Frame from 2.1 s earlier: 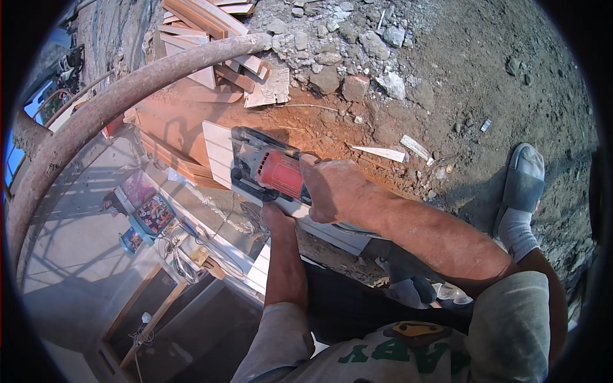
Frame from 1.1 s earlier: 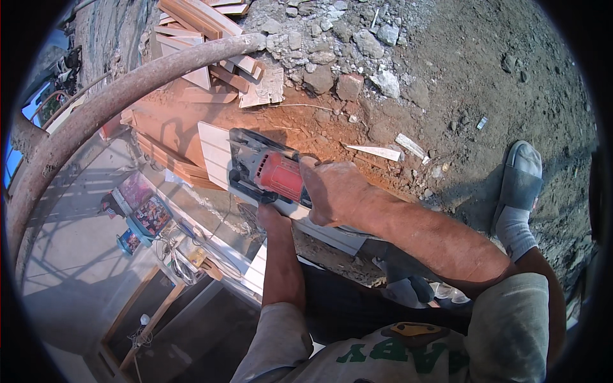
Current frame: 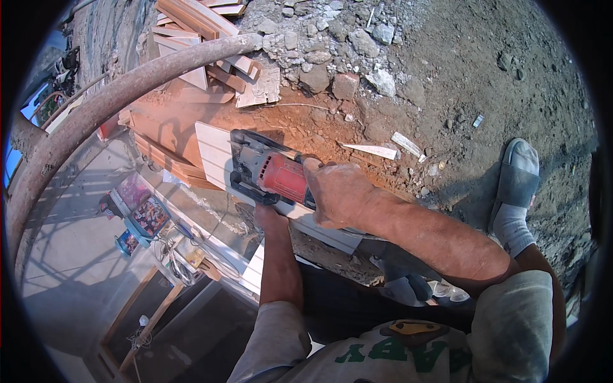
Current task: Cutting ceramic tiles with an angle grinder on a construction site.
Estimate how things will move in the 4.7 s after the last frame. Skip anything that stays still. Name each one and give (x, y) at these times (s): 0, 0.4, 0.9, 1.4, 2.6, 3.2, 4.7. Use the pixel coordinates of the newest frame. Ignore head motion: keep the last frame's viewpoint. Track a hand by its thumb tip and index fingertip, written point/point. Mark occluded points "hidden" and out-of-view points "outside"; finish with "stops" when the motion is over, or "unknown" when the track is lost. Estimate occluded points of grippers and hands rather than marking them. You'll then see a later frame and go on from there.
red angle grinder with black guide base: (277, 175) (280, 175) (282, 177) (288, 179) (295, 182) (299, 184) (310, 189)
right hand: (324, 208)/(320, 177) (325, 208)/(324, 178) (329, 213)/(327, 181) (336, 214)/(332, 181) (345, 216)/(341, 184) (351, 219)/(348, 187) (364, 225)/(360, 194)

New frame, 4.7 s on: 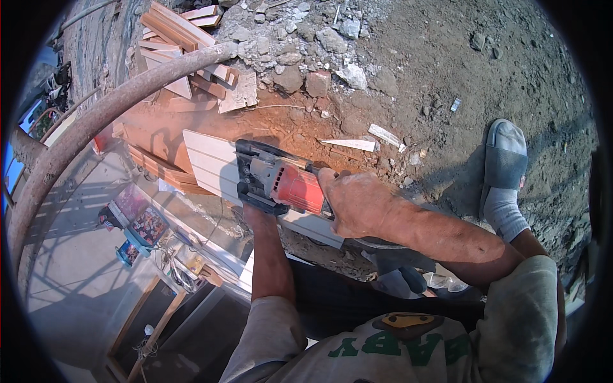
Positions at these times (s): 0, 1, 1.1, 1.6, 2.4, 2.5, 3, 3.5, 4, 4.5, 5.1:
red angle grinder with black guide base: (289, 185) (298, 185) (299, 185) (302, 187) (305, 189) (306, 189) (308, 190) (313, 193) (319, 195) (321, 198) (330, 200)
right hand: (345, 217)/(339, 187) (354, 218)/(348, 190) (354, 217)/(349, 190) (358, 222)/(352, 192) (361, 225)/(356, 195) (360, 224)/(356, 194) (357, 234)/(357, 194) (363, 233)/(361, 196) (367, 233)/(366, 196) (372, 235)/(371, 198) (378, 239)/(376, 196)

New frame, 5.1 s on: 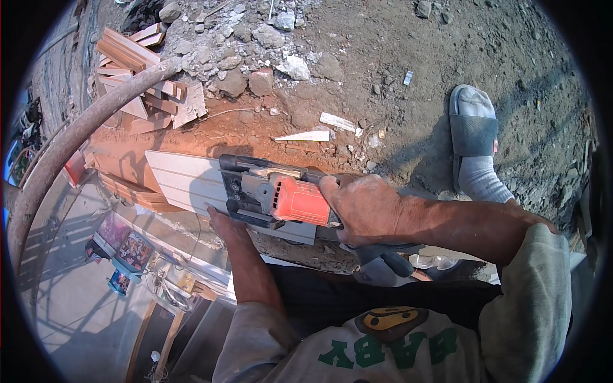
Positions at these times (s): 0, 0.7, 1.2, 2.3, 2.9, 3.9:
red angle grinder with black guide base: (287, 197) (297, 199) (302, 199) (314, 202) (322, 204) (351, 203)
right hand: (345, 230)/(335, 186) (354, 233)/(345, 192) (357, 236)/(347, 192) (369, 234)/(364, 195) (376, 237)/(370, 196) (396, 236)/(397, 199)

